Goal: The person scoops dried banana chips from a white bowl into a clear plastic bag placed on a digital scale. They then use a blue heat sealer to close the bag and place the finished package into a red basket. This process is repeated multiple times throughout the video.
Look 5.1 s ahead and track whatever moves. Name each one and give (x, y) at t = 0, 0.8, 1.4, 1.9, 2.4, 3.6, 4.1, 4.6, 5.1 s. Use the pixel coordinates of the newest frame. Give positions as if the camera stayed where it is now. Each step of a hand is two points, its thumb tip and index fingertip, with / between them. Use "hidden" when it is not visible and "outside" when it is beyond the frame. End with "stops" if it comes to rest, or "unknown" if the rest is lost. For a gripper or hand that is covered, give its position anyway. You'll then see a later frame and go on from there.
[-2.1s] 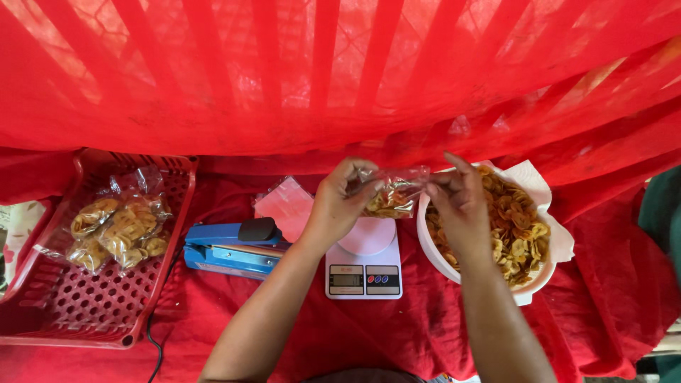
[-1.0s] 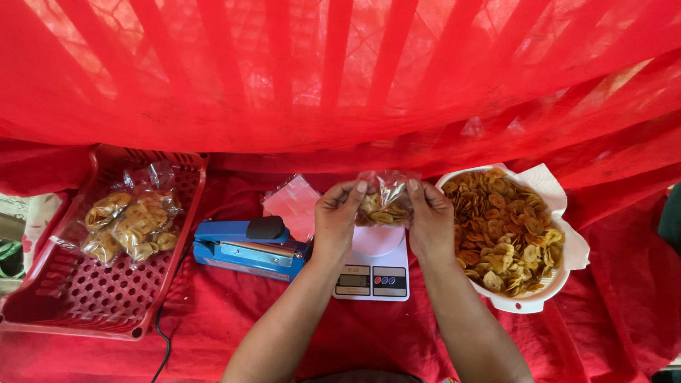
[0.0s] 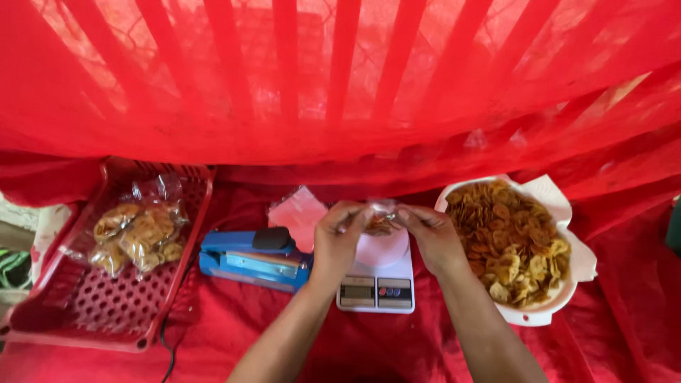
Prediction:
clear bag filled with banana chips: (380, 219) (287, 239) (260, 250) (252, 252) (251, 254) (251, 234) stops
left hand: (369, 204)/(371, 203) (280, 277)/(272, 254) (246, 274)/(246, 257) (251, 272)/(240, 262) (255, 269)/(230, 255) (264, 269)/(224, 254) (264, 270)/(221, 254) (266, 274)/(220, 258) (263, 266)/(245, 260)
right hand: (404, 200)/(394, 195) (293, 227)/(282, 213) (268, 278)/(252, 270) (268, 266)/(242, 249) (265, 265)/(237, 249) (279, 262)/(262, 244) (285, 264)/(269, 247) stops

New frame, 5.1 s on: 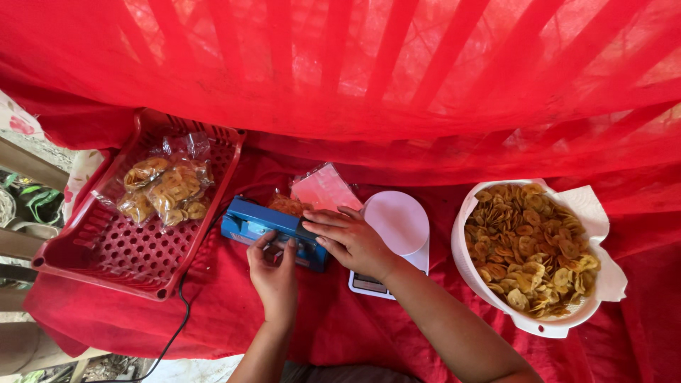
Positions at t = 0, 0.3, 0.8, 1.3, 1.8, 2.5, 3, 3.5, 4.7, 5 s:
clear bag filled with banana chips: (285, 209) (286, 207) (285, 208) (285, 226) (381, 236) (395, 230) (306, 231) (284, 232) (282, 209) (284, 209)
left hand: (291, 242)/(274, 234) (292, 243)/(272, 234) (295, 246)/(269, 232) (299, 243)/(271, 228) (393, 240)/(382, 211) (380, 205)/(384, 210) (297, 255)/(293, 237) (264, 246)/(266, 233) (277, 241)/(259, 227) (277, 240)/(259, 226)
right hand: (319, 243)/(304, 227) (318, 243)/(304, 227) (318, 243)/(303, 226) (312, 226)/(298, 194) (392, 236)/(379, 223) (431, 210)/(409, 209) (315, 212)/(308, 202) (295, 250)/(277, 242) (306, 241)/(293, 222) (311, 243)/(297, 226)

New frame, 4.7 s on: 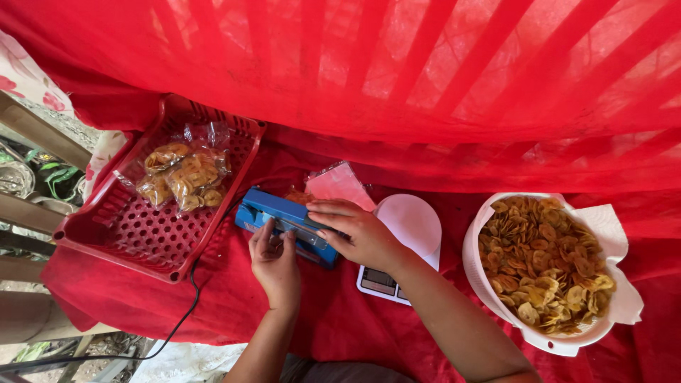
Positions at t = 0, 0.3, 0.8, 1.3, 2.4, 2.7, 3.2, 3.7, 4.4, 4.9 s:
clear bag filled with banana chips: (297, 202) (299, 203) (298, 201) (302, 203) (302, 204) (301, 202) (407, 243) (425, 232) (405, 240) (394, 240)
left hand: (290, 233)/(274, 218) (290, 233)/(273, 218) (281, 233)/(267, 231) (299, 231)/(303, 239) (299, 231)/(302, 240) (302, 230)/(308, 233) (423, 225)/(421, 235) (427, 233)/(432, 225) (399, 212)/(407, 201) (394, 234)/(401, 225)
right hand: (320, 236)/(309, 216) (325, 238)/(312, 220) (325, 240)/(315, 224) (330, 241)/(320, 227) (330, 242)/(319, 225) (326, 232)/(313, 215) (399, 248)/(396, 227) (435, 240)/(423, 226) (416, 248)/(405, 228) (407, 239)/(399, 231)

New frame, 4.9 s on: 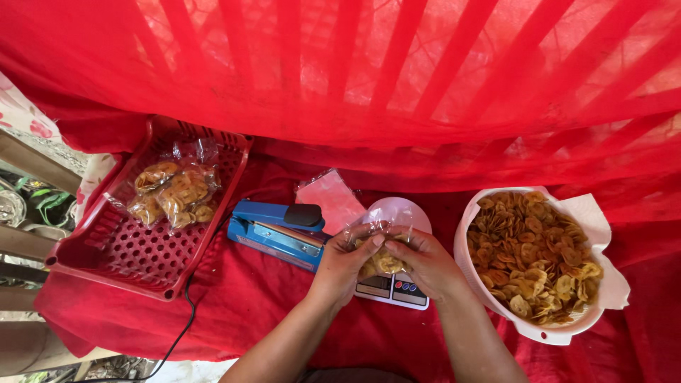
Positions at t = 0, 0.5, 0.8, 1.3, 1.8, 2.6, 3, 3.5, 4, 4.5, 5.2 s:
clear bag filled with banana chips: (383, 245) (304, 214) (152, 174) (169, 240) stops
clear plastic bag: hidden hidden hidden hidden (329, 193) (438, 218) (455, 221) (462, 231) (470, 227) (464, 229) (471, 223)
left hand: (378, 239)/(385, 229) (274, 210)/(281, 206) (117, 157)/(126, 161) (249, 213)/(249, 204) (342, 227)/(344, 208) (426, 222)/(432, 206) (454, 215)/(446, 224) (462, 214)/(453, 231) (465, 224)/(471, 221) (462, 215)/(472, 212) (471, 219)/(481, 196)
right hand: (393, 243)/(385, 236) (397, 213)/(387, 202) (365, 237)/(354, 234) (349, 228)/(347, 217) (353, 228)/(347, 214) (480, 197)/(480, 193) (486, 232)/(503, 224) (476, 234)/(493, 222) (491, 226)/(491, 216) (556, 229)/(563, 227) (477, 212)/(480, 203)

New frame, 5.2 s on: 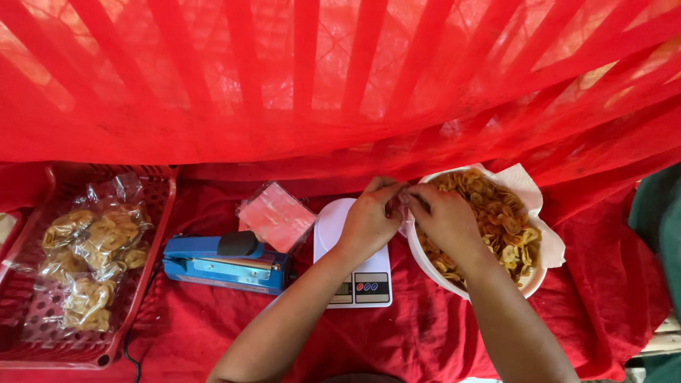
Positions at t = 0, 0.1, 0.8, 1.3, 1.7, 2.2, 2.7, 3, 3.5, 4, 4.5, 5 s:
right hand: (405, 199)/(407, 190) (406, 205)/(409, 193) (480, 174)/(481, 167) (434, 186)/(434, 172) (459, 216)/(467, 211) (407, 194)/(415, 185) (506, 226)/(514, 221) (517, 203)/(522, 200) (422, 189)/(426, 181) (510, 220)/(514, 215) (507, 197)/(502, 197) (407, 187)/(414, 184)

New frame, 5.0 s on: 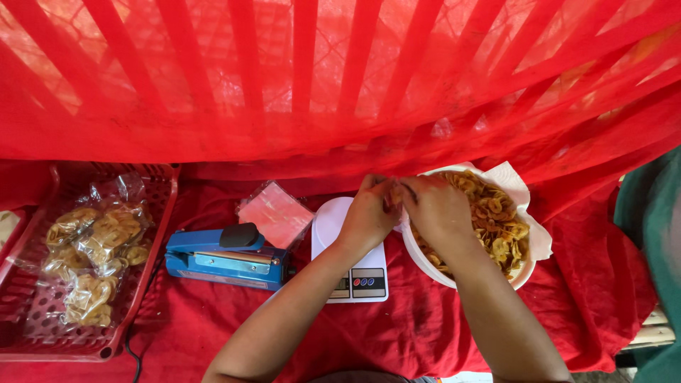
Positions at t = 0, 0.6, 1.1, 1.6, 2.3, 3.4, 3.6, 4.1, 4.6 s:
clear plastic bag: (396, 199) (388, 199) (393, 202) (385, 202) stops
left hand: (400, 206)/(397, 185) (388, 203)/(386, 174) (401, 210)/(396, 184) (381, 206)/(380, 177) (386, 211)/(386, 182) (375, 203)/(377, 175) (385, 207)/(385, 181) (385, 212)/(381, 180) (376, 205)/(377, 176)
right hand: (398, 188)/(404, 185) (491, 201)/(496, 194) (405, 195)/(409, 184) (474, 219)/(475, 208) (469, 190)/(468, 182) (489, 189)/(492, 184) (436, 186)/(438, 177) (434, 177)/(437, 168) (471, 205)/(477, 204)

